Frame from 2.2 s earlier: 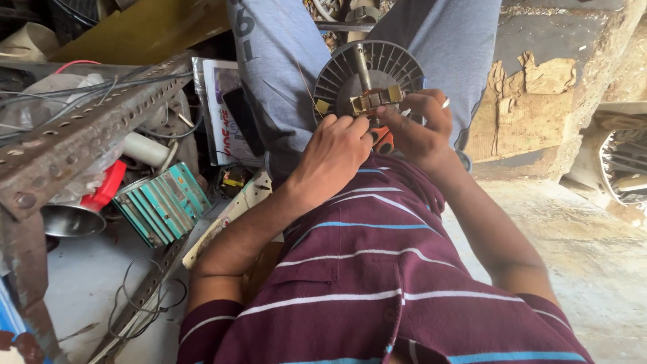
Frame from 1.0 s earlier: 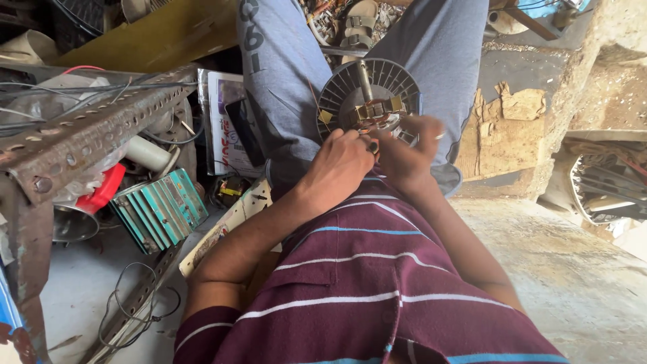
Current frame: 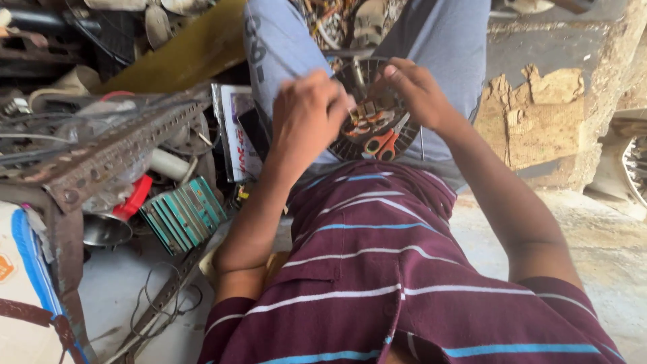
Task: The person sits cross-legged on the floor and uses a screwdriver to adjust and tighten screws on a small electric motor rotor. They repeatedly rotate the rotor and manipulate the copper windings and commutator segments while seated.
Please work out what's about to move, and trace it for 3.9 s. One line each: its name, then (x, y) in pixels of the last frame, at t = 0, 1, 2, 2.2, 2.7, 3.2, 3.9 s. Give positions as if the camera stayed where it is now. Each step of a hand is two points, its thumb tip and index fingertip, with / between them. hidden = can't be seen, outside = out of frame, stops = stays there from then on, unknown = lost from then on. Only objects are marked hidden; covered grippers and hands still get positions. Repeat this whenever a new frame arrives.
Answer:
motor rotor with copper windings and steel shaft: (368, 107) (368, 106) (365, 102) (365, 99) (361, 99) (386, 101) (366, 104)
thin copper wire: hidden hidden (309, 115) (307, 110) (294, 86) hidden hidden
left hand: (351, 102)/(340, 103) (358, 131)/(353, 132) (363, 146)/(361, 139) (362, 146)/(361, 139) (351, 147)/(351, 146) (379, 62)/(373, 68) (340, 102)/(332, 104)
right hand: (387, 70)/(372, 91) (375, 81)/(365, 92) (373, 121)/(372, 106) (363, 121)/(361, 110) (354, 120)/(356, 114) (379, 118)/(380, 122) (383, 63)/(369, 89)

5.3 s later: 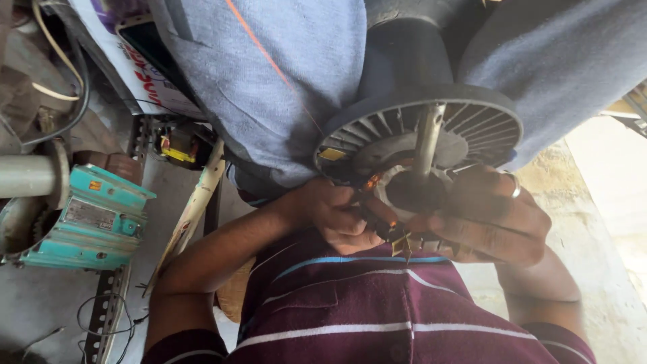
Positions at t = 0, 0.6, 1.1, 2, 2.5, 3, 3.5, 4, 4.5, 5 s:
motor rotor with copper windings and steel shaft: (417, 207) (430, 234) (442, 231) (433, 208) (462, 242) (483, 293) (498, 262) (503, 298) (483, 236) (500, 282)
thin copper wire: (278, 71) (212, 196) (270, 301) (348, 180) hidden hidden hidden hidden hidden hidden
left hand: (380, 201)/(380, 201) (384, 229)/(380, 233) (394, 231)/(393, 248) (419, 255)/(411, 262) (503, 244)/(487, 245) (521, 228)/(492, 215) (598, 262)/(566, 250) outside (587, 241)/(567, 231) (568, 198)/(529, 193)
right hand: (410, 230)/(428, 216) (428, 251)/(437, 217) (426, 246)/(438, 230) (425, 243)/(434, 239) (452, 257)/(449, 260) (578, 306)/(516, 262) (495, 272)/(523, 254) (563, 296)/(542, 297) (491, 253)/(486, 254) (598, 298)/(523, 249)

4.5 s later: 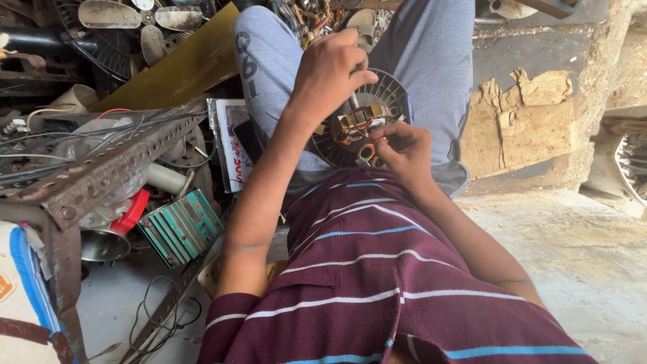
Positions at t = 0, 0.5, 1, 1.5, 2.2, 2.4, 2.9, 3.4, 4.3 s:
motor rotor with copper windings and steel shaft: (360, 118) (361, 120) (361, 111) (363, 113) (366, 119) (359, 116) (361, 113) (362, 117) (374, 110)
left hand: (378, 79)/(358, 70) (347, 56)/(327, 53) (355, 156)/(352, 153) (361, 153)/(355, 160) (372, 82)/(361, 75) (370, 78)/(358, 71) (346, 133)/(340, 135) (356, 163)/(350, 171) (375, 82)/(370, 87)
right hand: (378, 137)/(373, 136) (380, 86)/(365, 101) (378, 136)/(369, 125) (368, 148)/(361, 137) (375, 95)/(369, 100) (371, 119)/(372, 104) (366, 77)/(358, 99) (366, 156)/(364, 140) (369, 129)/(370, 132)

